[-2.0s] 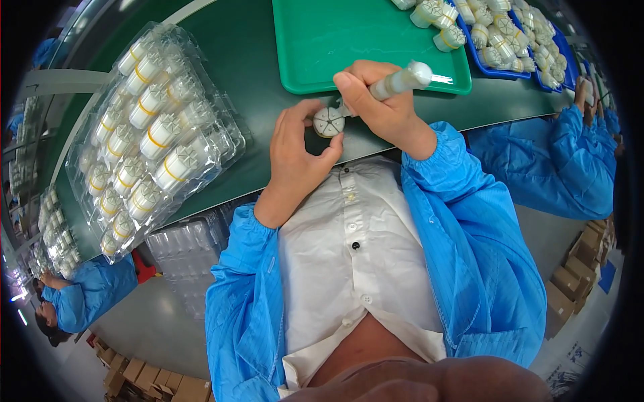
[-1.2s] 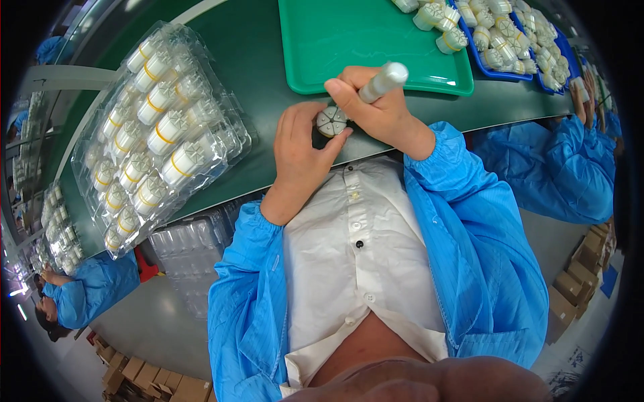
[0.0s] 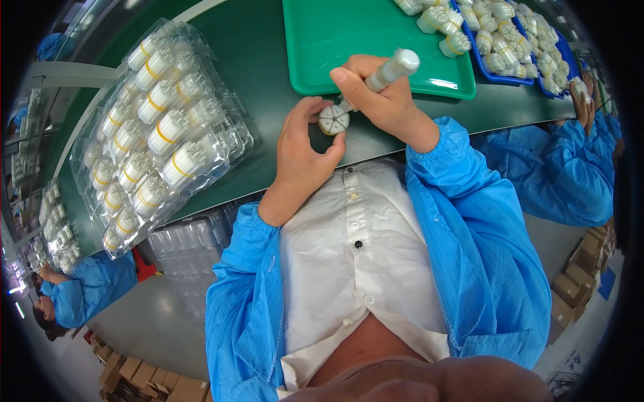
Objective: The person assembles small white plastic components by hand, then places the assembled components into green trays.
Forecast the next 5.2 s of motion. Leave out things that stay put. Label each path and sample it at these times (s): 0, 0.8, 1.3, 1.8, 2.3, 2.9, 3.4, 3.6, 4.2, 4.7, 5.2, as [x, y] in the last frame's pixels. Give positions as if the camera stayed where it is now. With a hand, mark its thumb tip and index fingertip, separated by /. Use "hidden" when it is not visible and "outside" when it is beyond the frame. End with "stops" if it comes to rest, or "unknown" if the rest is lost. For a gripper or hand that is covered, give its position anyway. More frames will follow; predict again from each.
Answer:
white glue syringe: [385, 74] [371, 73] [388, 98] [385, 111] [380, 112] [405, 114] [438, 93] [437, 101] [378, 103] [377, 80] [392, 77]
white component bundle with yellow band: [333, 120] [334, 119] [329, 130] [83, 107] [97, 101] [112, 95] stops
white component bundle with yellow band: hidden hidden hidden hidden hidden outside [337, 92] [332, 126] stops
left hand: [339, 134]/[317, 97] [337, 136]/[319, 97] [318, 138]/[320, 100] [92, 114]/[74, 96] [104, 117]/[111, 83] [423, 3]/outside [349, 109]/[336, 69] [337, 136]/[327, 104] [346, 136]/[327, 108] [342, 136]/[330, 108] [342, 140]/[317, 102]
right hand: [335, 74]/[353, 95] [322, 80]/[348, 96] [347, 100]/[370, 114] [349, 108]/[372, 119] [353, 110]/[370, 117] [387, 112]/[402, 109] [404, 93]/[407, 101] [389, 87]/[393, 104] [338, 98]/[351, 108] [333, 82]/[353, 103] [344, 77]/[359, 98]

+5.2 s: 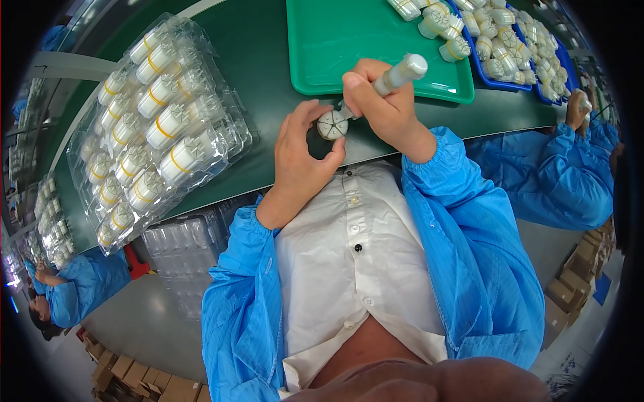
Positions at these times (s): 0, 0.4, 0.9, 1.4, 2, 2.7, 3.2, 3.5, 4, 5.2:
white glue syringe: [393, 79] [392, 86] [376, 85] [380, 80] [381, 76] [370, 71] [400, 90] [383, 118] [402, 117] [415, 80]
white component bundle with yellow band: [332, 124] [333, 124] [329, 124] [328, 124] [327, 123] [326, 123] [211, 163] [96, 135] hidden [97, 137]
white component bundle with yellow band: [404, 7] [404, 7] [404, 7] [404, 7] [404, 7] [404, 7] [404, 7] [404, 7] [404, 7] [348, 117]
left hand: [341, 141]/[318, 102] [338, 136]/[324, 106] [333, 141]/[314, 101] [333, 141]/[310, 101] [330, 140]/[308, 100] [327, 140]/[308, 105] [217, 168]/[181, 135] [93, 147]/[83, 127] [332, 91]/[358, 59] [362, 132]/[349, 102]
right hand: [347, 78]/[360, 100] [339, 88]/[356, 104] [332, 86]/[347, 105] [333, 86]/[351, 99] [335, 82]/[347, 101] [325, 79]/[340, 97] [366, 87]/[372, 101] [352, 116]/[365, 115] [384, 120]/[393, 116] [379, 83]/[381, 87]

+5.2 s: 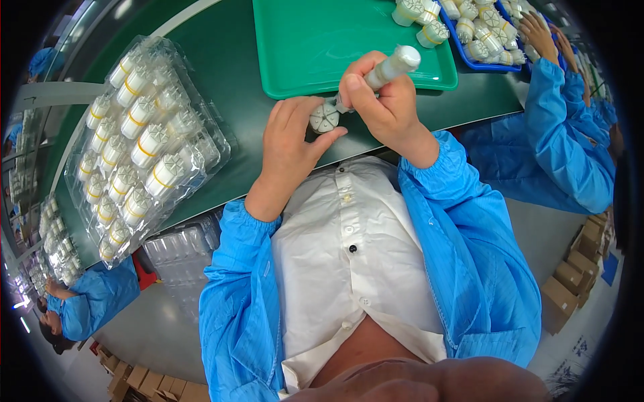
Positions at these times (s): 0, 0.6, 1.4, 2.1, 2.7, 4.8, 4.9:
white glue syringe: [384, 72] [371, 84] [367, 72] [370, 69] [350, 78] [327, 68] [328, 69]
white component bundle with yellow band: [324, 118] [322, 119] [322, 119] [318, 122] [318, 121] [312, 124] [310, 125]
left hand: [339, 131]/[321, 102] [334, 131]/[309, 99] [331, 132]/[302, 97] [325, 134]/[297, 100] [321, 133]/[295, 100] [315, 142]/[286, 99] [315, 140]/[284, 97]
right hand: [346, 80]/[349, 84] [328, 92]/[336, 92] [327, 83]/[330, 85] [325, 81]/[332, 90] [304, 84]/[319, 97] [285, 84]/[302, 96] [284, 84]/[300, 96]

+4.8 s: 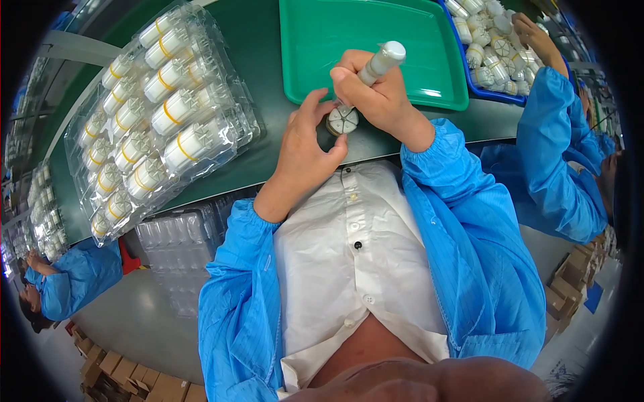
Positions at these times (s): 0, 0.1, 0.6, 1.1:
white glue syringe: [375, 67] [376, 69] [435, 95] [371, 176]
white component bundle with yellow band: [342, 120] [339, 120] [330, 143] [240, 205]
left hand: [343, 137]/[323, 90] [342, 136]/[321, 89] [338, 160]/[316, 111] [221, 227]/[211, 149]
right hand: [333, 74]/[346, 89] [331, 74]/[343, 89] [389, 82]/[393, 104] [311, 165]/[335, 170]

